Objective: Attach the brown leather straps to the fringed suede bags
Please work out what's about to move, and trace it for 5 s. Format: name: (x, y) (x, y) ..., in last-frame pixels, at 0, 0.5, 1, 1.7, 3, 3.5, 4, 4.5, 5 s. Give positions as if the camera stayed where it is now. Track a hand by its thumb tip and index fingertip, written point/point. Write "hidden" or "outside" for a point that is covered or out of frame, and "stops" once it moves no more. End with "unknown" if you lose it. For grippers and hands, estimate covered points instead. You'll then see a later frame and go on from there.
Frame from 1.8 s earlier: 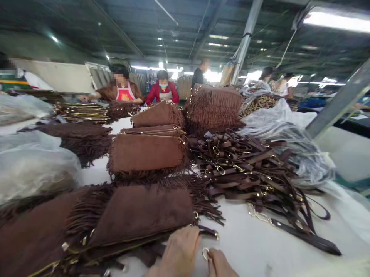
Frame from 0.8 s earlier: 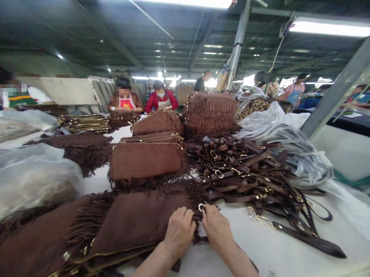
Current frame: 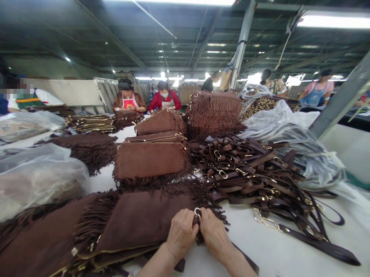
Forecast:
brown leather strap with gold clasp: (231, 246) (231, 245) (230, 250) (193, 187) stops
brown leather strap with gold clasp: hidden hidden hidden hidden hidden (207, 223) (201, 245) (210, 248) (211, 260)
left hand: (189, 222)/(195, 222) (187, 219)/(193, 220) (189, 210)/(190, 214) (197, 229)/(193, 220) (202, 224)/(203, 221) (199, 201)/(200, 212) (206, 212)/(209, 216) (208, 230)/(204, 239) (206, 239)/(207, 259)
right hand: (203, 217)/(198, 212) (202, 215)/(196, 211) (204, 219)/(200, 210) (208, 191)/(204, 195) (213, 193)/(218, 197) (200, 235)/(194, 249) (218, 236)/(217, 229) (205, 246)/(207, 233) (208, 259)/(205, 246)

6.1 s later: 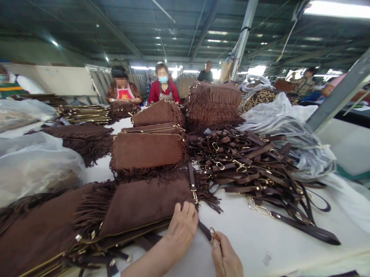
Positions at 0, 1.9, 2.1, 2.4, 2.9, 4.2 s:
brown fringed suede bag: (147, 206) (146, 196) (146, 204) (146, 207) (142, 207) (140, 204)
brown leather strap with gold clasp: (215, 239) hidden (198, 207) (198, 217) (197, 223) (197, 214)
left hand: (191, 216)/(195, 210) (184, 192)/(189, 187) (190, 206)/(196, 201) (189, 208)/(194, 205) (191, 207)/(196, 206) (189, 199)/(193, 202)

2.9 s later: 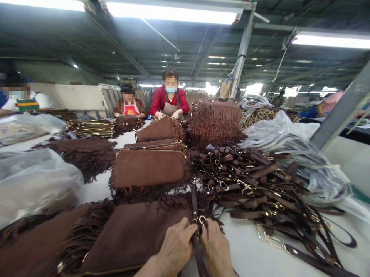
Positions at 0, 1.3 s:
brown leather strap with gold clasp: (199, 258) (200, 245)
left hand: (193, 236)/(198, 234) (191, 226)/(195, 230)
right hand: (206, 229)/(202, 223) (198, 229)/(197, 223)

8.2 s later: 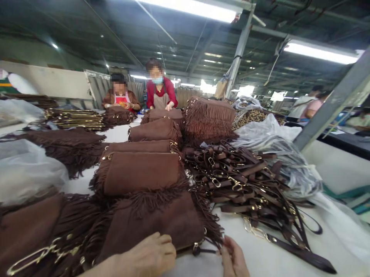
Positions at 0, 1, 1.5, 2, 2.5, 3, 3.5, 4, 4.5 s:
brown fringed suede bag: (153, 225) (151, 228) (151, 228) (151, 228) (151, 228) (146, 230) stops
brown leather strap with gold clasp: hidden (225, 251) (204, 263) outside (217, 268) outside (245, 270) outside outside
left hand: (165, 269)/(174, 274) (197, 219)/(203, 229) (203, 250)/(204, 259) (199, 264)/(208, 262) (196, 246)/(201, 233) (196, 228)/(198, 229) (195, 233)/(198, 233) (196, 229)/(200, 230) (196, 228)/(200, 228)

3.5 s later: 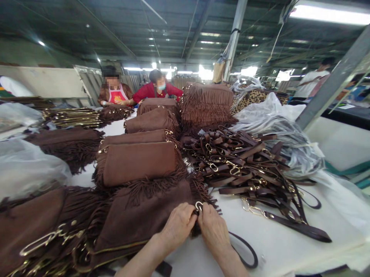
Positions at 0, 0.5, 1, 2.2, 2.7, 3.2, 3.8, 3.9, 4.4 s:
brown leather strap with gold clasp: (240, 245) (229, 257) (232, 270) (238, 257) (232, 246) (243, 258) (227, 249) (245, 269) (230, 242)
left hand: (193, 215)/(196, 215) (193, 211)/(197, 212) (193, 210)/(197, 210) (192, 212)/(195, 215) (191, 209)/(194, 214) (191, 207)/(193, 211) (185, 228)/(188, 212) (184, 224)/(187, 214) (177, 222)/(187, 207)
right hand: (204, 211)/(201, 211) (203, 217)/(199, 217) (208, 223)/(206, 226) (205, 214)/(205, 213) (200, 211)/(198, 210) (204, 216)/(202, 216) (207, 224)/(207, 217) (204, 228)/(204, 220) (189, 221)/(187, 228)

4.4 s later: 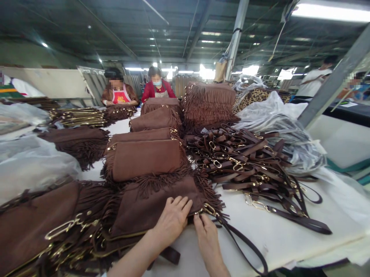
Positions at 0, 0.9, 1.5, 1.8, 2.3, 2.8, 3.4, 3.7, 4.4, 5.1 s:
brown leather strap with gold clasp: (299, 219) (299, 219) (299, 219) (299, 219) (303, 219) (262, 231) (222, 266) (219, 269) (222, 262) (202, 230)
left hand: (183, 215)/(192, 202) (177, 196)/(179, 193) (190, 229)/(195, 209) (185, 209)/(187, 211) (186, 225)/(194, 220) (205, 214)/(208, 225) (211, 233)/(218, 242) (209, 243)/(211, 255) (197, 221)/(202, 217) (192, 213)/(200, 214)
right hand: (195, 214)/(192, 220) (213, 223)/(209, 219) (202, 231)/(200, 236) (212, 221)/(208, 232) (268, 210)/(263, 204) (249, 224)/(250, 219) (218, 243)/(208, 250) unknown

